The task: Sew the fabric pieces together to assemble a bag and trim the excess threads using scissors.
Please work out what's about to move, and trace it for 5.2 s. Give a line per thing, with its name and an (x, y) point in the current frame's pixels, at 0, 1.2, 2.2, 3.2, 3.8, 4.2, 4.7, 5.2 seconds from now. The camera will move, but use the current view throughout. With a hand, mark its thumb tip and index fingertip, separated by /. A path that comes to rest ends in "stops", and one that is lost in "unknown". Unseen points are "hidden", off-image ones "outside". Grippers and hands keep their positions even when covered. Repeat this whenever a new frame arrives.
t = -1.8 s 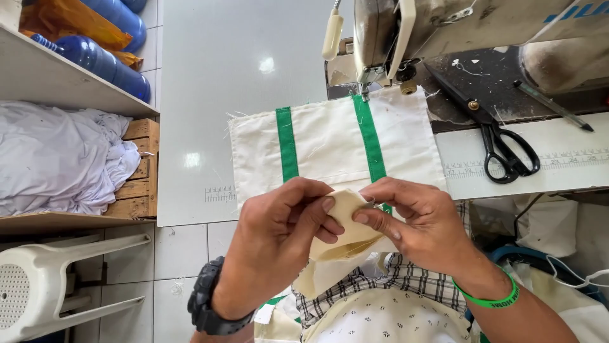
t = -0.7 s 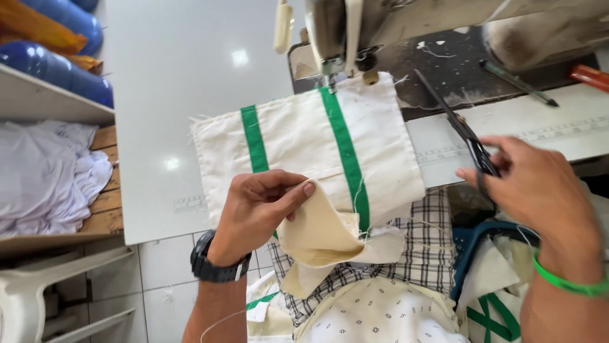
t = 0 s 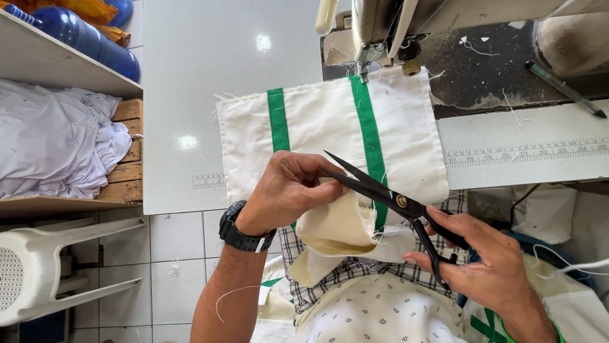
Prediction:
black tailor scissors: (404, 205) (521, 117) (549, 107) stops
cream fabric strip: (338, 227) (343, 230) (376, 244) (274, 134) (294, 90) (307, 100) (293, 89) (297, 107)
white bag panel with green handle: (324, 129) (324, 129) (324, 129) (324, 129) (282, 199) (217, 159) (219, 159) (227, 151)
left hand: (343, 183)/(353, 182) (346, 192)/(344, 189) (362, 177)/(348, 186) (185, 103)/(168, 113) (326, 147)/(298, 87) (313, 74)/(270, 33) (246, 66)/(226, 42) (298, 83)/(253, 26)
right hand: (408, 261)/(433, 210) (489, 158)/(534, 131) (395, 236)/(397, 213) (382, 156)/(393, 166) (360, 169)/(368, 165) (341, 179)/(354, 180) (367, 174)/(374, 179) (372, 181)/(378, 161)

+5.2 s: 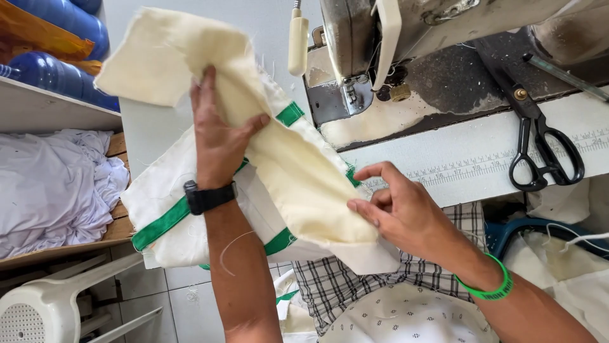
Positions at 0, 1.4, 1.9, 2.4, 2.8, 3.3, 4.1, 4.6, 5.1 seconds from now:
cream fabric strip: (266, 143) (270, 119) (269, 115) (264, 114) (270, 113) (272, 111) (263, 114) (269, 112) (274, 114)
white bag panel with green handle: (195, 210) (226, 190) (231, 189) (229, 188) (238, 176) (246, 171) (233, 176) (248, 174) (248, 175)
left hand: (265, 115)/(209, 67) (329, 156)/(322, 150) (316, 148)/(314, 141) (318, 146)/(313, 138) (369, 193)/(317, 132) (370, 211)/(312, 128) stops
right hand: (352, 208)/(357, 184) (380, 213)/(364, 205) (379, 203)/(363, 199) (377, 200)/(370, 186) (397, 239)/(402, 214) (405, 233)/(408, 234) (392, 229)/(397, 218) (379, 233)/(382, 224) (393, 217)/(398, 222)

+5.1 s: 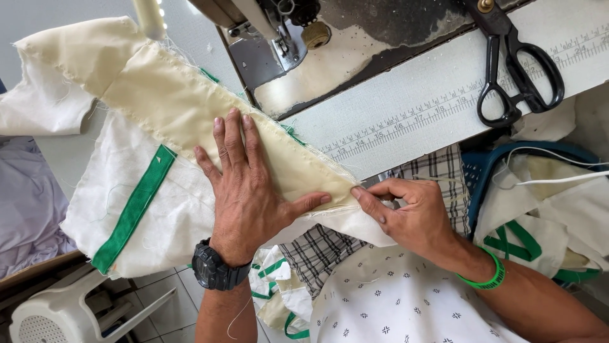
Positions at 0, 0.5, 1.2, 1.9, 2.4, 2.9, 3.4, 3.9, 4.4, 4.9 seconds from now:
cream fabric strip: (190, 105) (175, 127) (226, 134) (217, 142) (216, 132) (230, 129) (174, 103) (179, 98) (224, 136) (223, 139)
white bag panel with green handle: (157, 200) (146, 228) (192, 209) (173, 211) (175, 200) (146, 199) (143, 204) (143, 197) (132, 205) (152, 206)
left hand: (330, 198)/(245, 115) (334, 235)/(259, 154) (197, 91)/(183, 62) (177, 121)/(173, 114) (200, 89)/(190, 83) (190, 102)/(200, 82) (241, 130)/(231, 120) (256, 135)/(231, 105) (209, 100)/(213, 81) (210, 96)/(212, 97)
right hand: (356, 197)/(364, 199) (306, 194)/(301, 181) (259, 167)/(274, 159) (254, 163)/(270, 160) (257, 165)/(273, 164) (257, 165)/(270, 148) (272, 173)/(275, 165) (285, 171)/(280, 161) (295, 174)/(295, 167) (295, 174)/(294, 164)

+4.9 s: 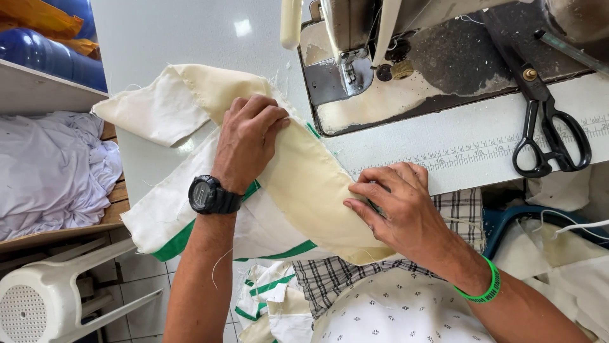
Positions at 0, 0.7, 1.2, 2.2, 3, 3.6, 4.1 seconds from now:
cream fabric strip: (290, 157) (294, 156) (264, 124) (315, 154) (311, 116) (309, 107) (297, 114)
white bag panel with green handle: (214, 205) (213, 202) (211, 203) (193, 134) (185, 145) (182, 131) (168, 136)
left hand: (287, 117)/(287, 118) (286, 115)/(286, 119) (334, 166)/(300, 124) (356, 110)/(328, 30) (339, 123)/(330, 97) (343, 117)/(331, 91) (333, 125)/(321, 97)
right hand: (351, 202)/(351, 192) (355, 198)/(351, 193) (349, 206)/(349, 198) (338, 159)/(348, 124) (516, 77)/(533, 58) outside outside

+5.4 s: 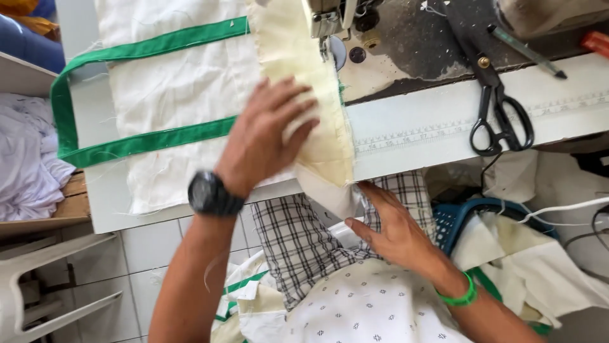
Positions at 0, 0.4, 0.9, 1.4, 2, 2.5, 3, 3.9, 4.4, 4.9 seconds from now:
cream fabric strip: (300, 81) (315, 104) (303, 108) (292, 114) (303, 109) (307, 100) (305, 100) (305, 102) (304, 96) (303, 95)
left hand: (312, 121)/(317, 104) (335, 221)/(353, 178) (308, 189)/(330, 163) (297, 199)/(310, 176) (306, 202)/(317, 180) (325, 206)/(340, 162) (336, 205)/(344, 161) (307, 194)/(346, 160) (318, 200)/(301, 136) (306, 194)/(295, 129)
right hand: (349, 220)/(355, 182) (358, 224)/(352, 214) outside/(300, 315) (349, 239)/(342, 218) (350, 182)/(346, 166) (353, 178)/(361, 166) (356, 176)/(365, 168) (354, 177)/(365, 168) (355, 177)/(348, 163) (356, 176)/(351, 162)

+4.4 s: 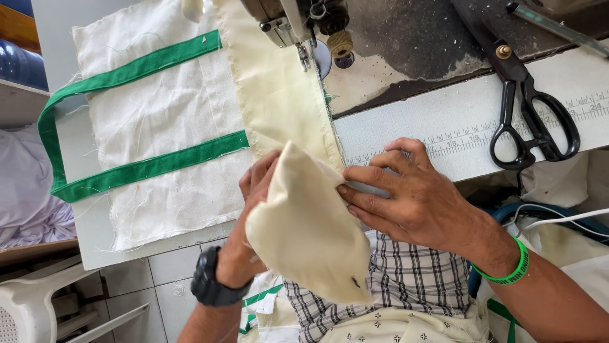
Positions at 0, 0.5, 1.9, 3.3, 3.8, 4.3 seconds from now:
left hand: (312, 228)/(293, 159) (298, 223)/(285, 153) (322, 247)/(317, 205) (388, 284)/(329, 196) (347, 205)/(337, 191) (330, 183)/(318, 200)
right hand: (350, 203)/(342, 188) (351, 202)/(345, 187) (351, 203)/(342, 185) (358, 199)/(354, 199) (368, 196)/(362, 204) (372, 210)/(350, 201)

